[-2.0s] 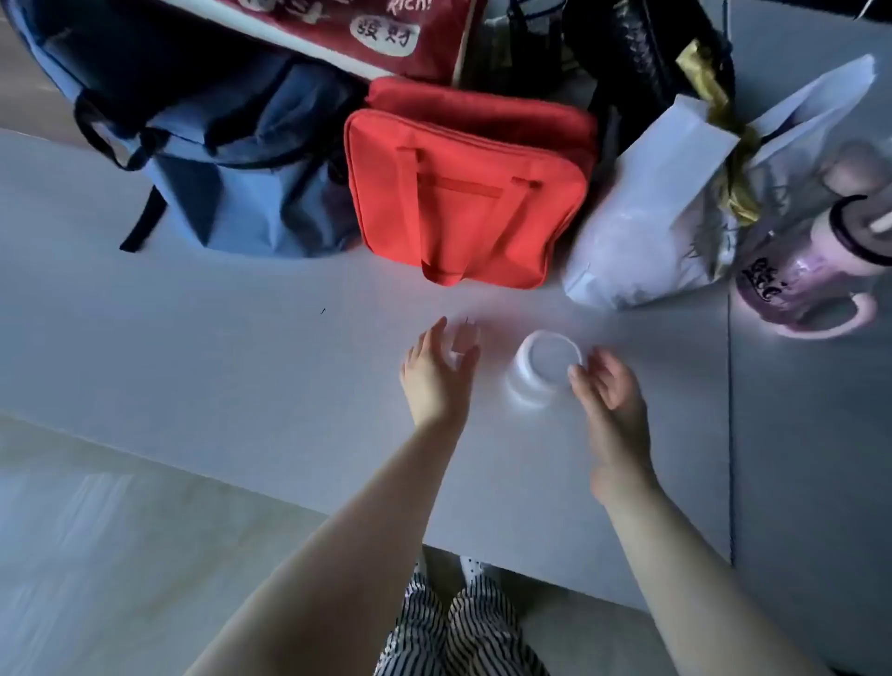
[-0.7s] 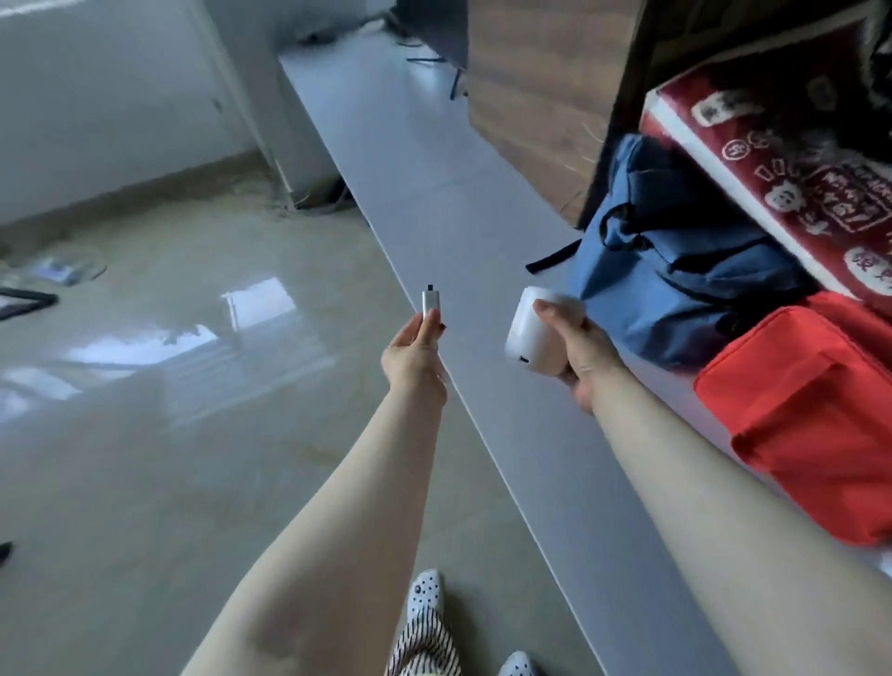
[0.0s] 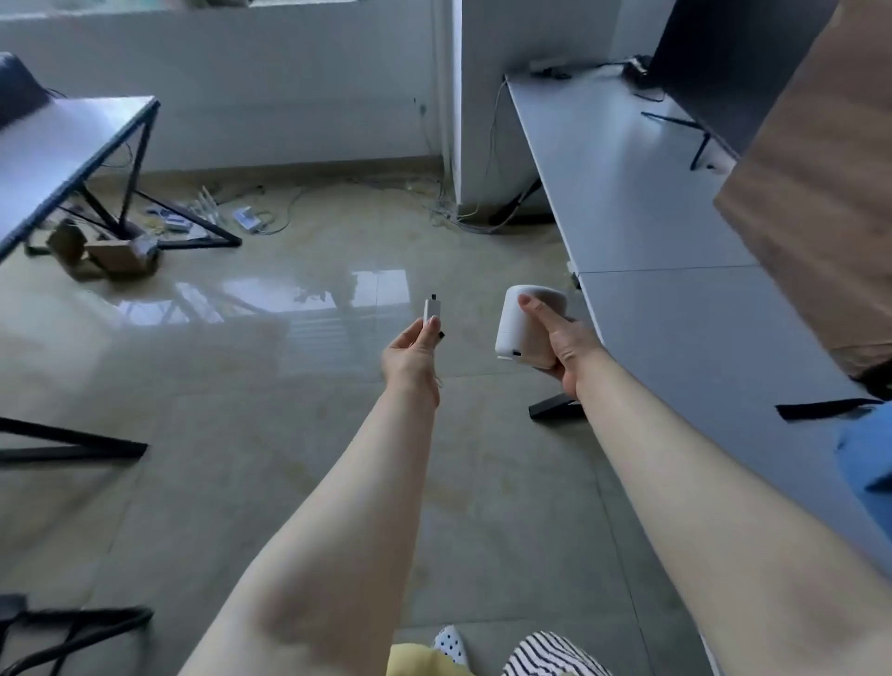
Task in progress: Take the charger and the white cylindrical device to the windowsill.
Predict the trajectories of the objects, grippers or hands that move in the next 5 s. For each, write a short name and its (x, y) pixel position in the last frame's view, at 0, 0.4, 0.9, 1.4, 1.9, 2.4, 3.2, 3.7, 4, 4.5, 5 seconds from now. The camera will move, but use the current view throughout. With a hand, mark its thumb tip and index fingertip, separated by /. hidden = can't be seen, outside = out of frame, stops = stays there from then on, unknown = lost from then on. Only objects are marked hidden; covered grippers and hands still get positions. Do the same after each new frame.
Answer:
white charger with cable: (432, 309) (380, 256) (362, 166) (330, 120) (303, 73) (301, 48) (294, 17) (284, 2) outside outside outside
white cylindrical device: (528, 325) (461, 264) (423, 172) (387, 132) (354, 90) (344, 58) (328, 24) (314, 4) outside outside outside
left hand: (441, 319)/(430, 320) (387, 260)/(381, 267) (365, 165)/(361, 178) (333, 118)/(330, 128) (304, 71)/(301, 78) (302, 46)/(301, 53) (296, 15)/(294, 22) outside/(283, 7) outside/(280, 0) outside outside
right hand: (520, 296)/(533, 312) (450, 237)/(466, 260) (413, 150)/(428, 171) (377, 111)/(392, 135) (345, 69)/(364, 98) (337, 43)/(352, 65) (321, 12)/(331, 30) outside/(319, 11) outside/(313, 2) outside outside

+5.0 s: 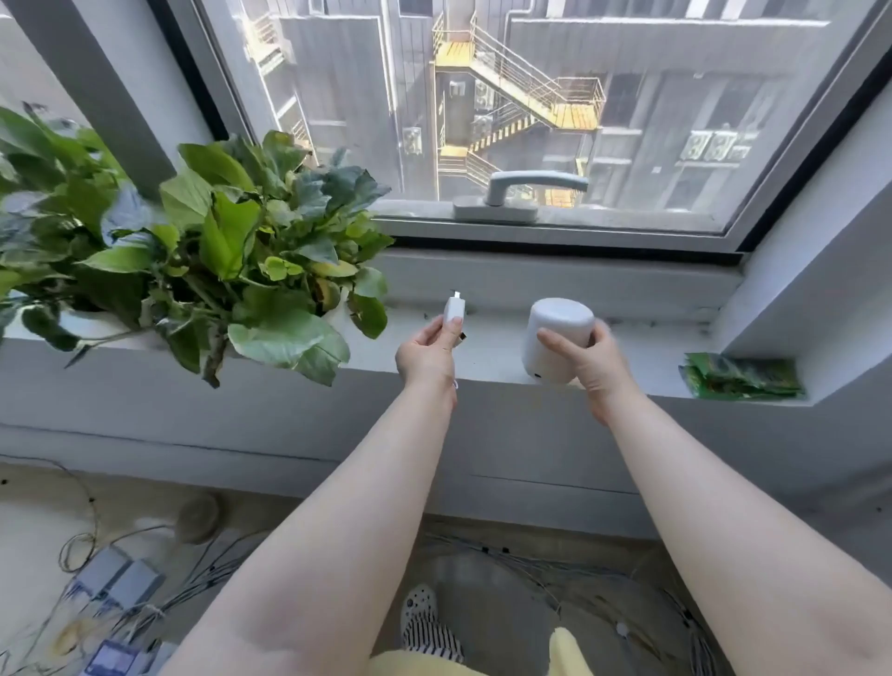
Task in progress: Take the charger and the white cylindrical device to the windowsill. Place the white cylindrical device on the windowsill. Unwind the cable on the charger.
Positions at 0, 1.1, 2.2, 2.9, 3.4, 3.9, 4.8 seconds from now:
white charger with cable: (454, 309) (458, 290) (442, 281) (433, 273) (414, 274) (436, 268) (431, 268)
white cylindrical device: (556, 339) (532, 291) stops
left hand: (461, 318)/(447, 318) (458, 298)/(470, 293) (436, 290)/(453, 280) (426, 282)/(450, 277) (406, 282)/(430, 279) (430, 275)/(457, 270) (427, 271)/(429, 270)
right hand: (540, 333)/(562, 317) (504, 323)/(504, 311) (468, 325)/(462, 333) (467, 300)/(463, 314) (518, 293)/(511, 292) (476, 304)/(484, 300) (474, 301)/(478, 308)

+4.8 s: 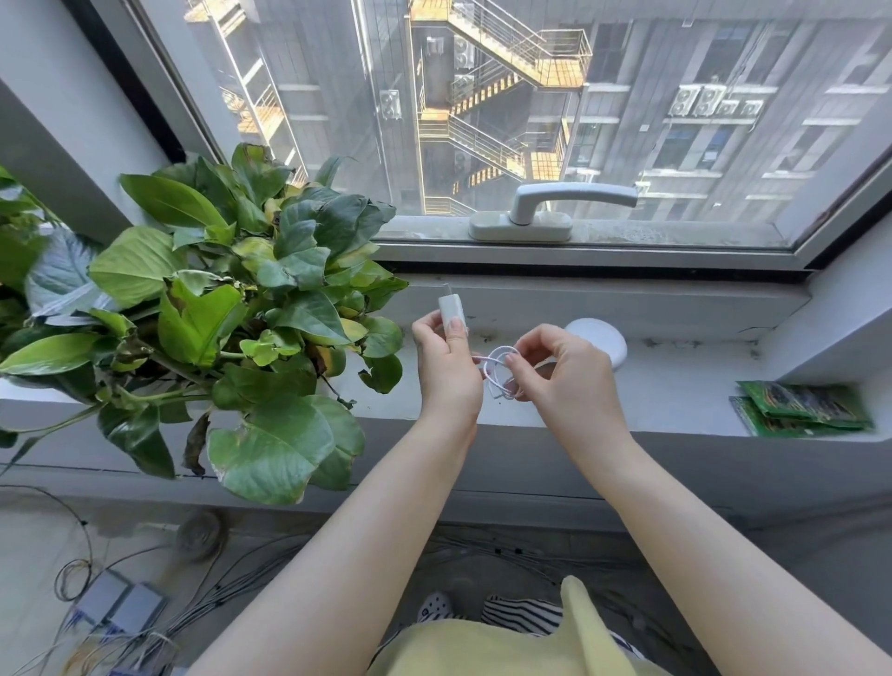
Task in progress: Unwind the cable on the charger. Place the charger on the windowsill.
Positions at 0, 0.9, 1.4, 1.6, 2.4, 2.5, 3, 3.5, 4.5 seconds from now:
white charger with cable: (453, 314) (449, 307) (459, 326) (466, 324) (455, 325) (461, 321) (461, 320) (461, 333) (468, 350)
left hand: (448, 316)/(449, 312) (440, 312)/(460, 314) (462, 324)/(480, 333) (466, 335)/(468, 327) (459, 334)/(450, 320) (469, 332)/(454, 311) (468, 327)/(455, 306) (469, 338)/(454, 321) (482, 356)/(446, 358)
right hand: (509, 355)/(514, 364) (553, 296)/(559, 342) (537, 348)/(505, 356) (538, 366)/(521, 367) (509, 337)/(481, 359) (496, 335)/(474, 355) (466, 357)/(475, 333) (502, 357)/(506, 353) (506, 372)/(523, 348)

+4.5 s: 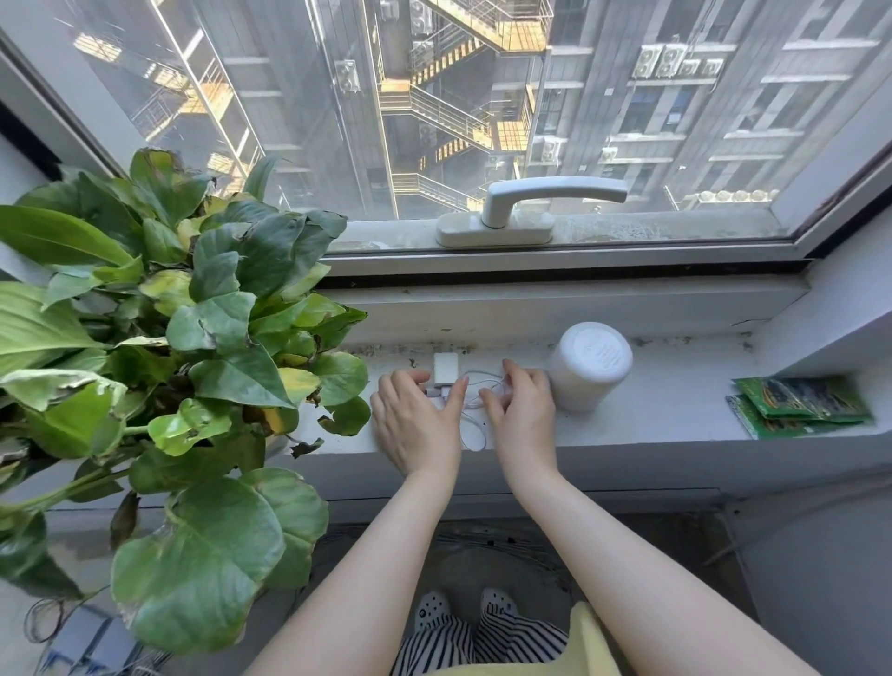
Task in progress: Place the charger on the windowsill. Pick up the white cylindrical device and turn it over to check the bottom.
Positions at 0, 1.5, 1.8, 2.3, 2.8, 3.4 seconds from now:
white cylindrical device: (588, 365) (616, 360) (613, 372) (606, 400) (607, 357) (594, 375)
left hand: (462, 374)/(422, 378) (602, 350)/(581, 328) (579, 320)/(567, 349) (585, 356)/(557, 349) (534, 347)/(564, 357) (567, 347)/(567, 366)
right hand: (489, 389)/(506, 359) (614, 366)/(595, 332) (605, 371)/(581, 342) (591, 380)/(568, 373) (638, 349)/(588, 338) (596, 346)/(569, 346)

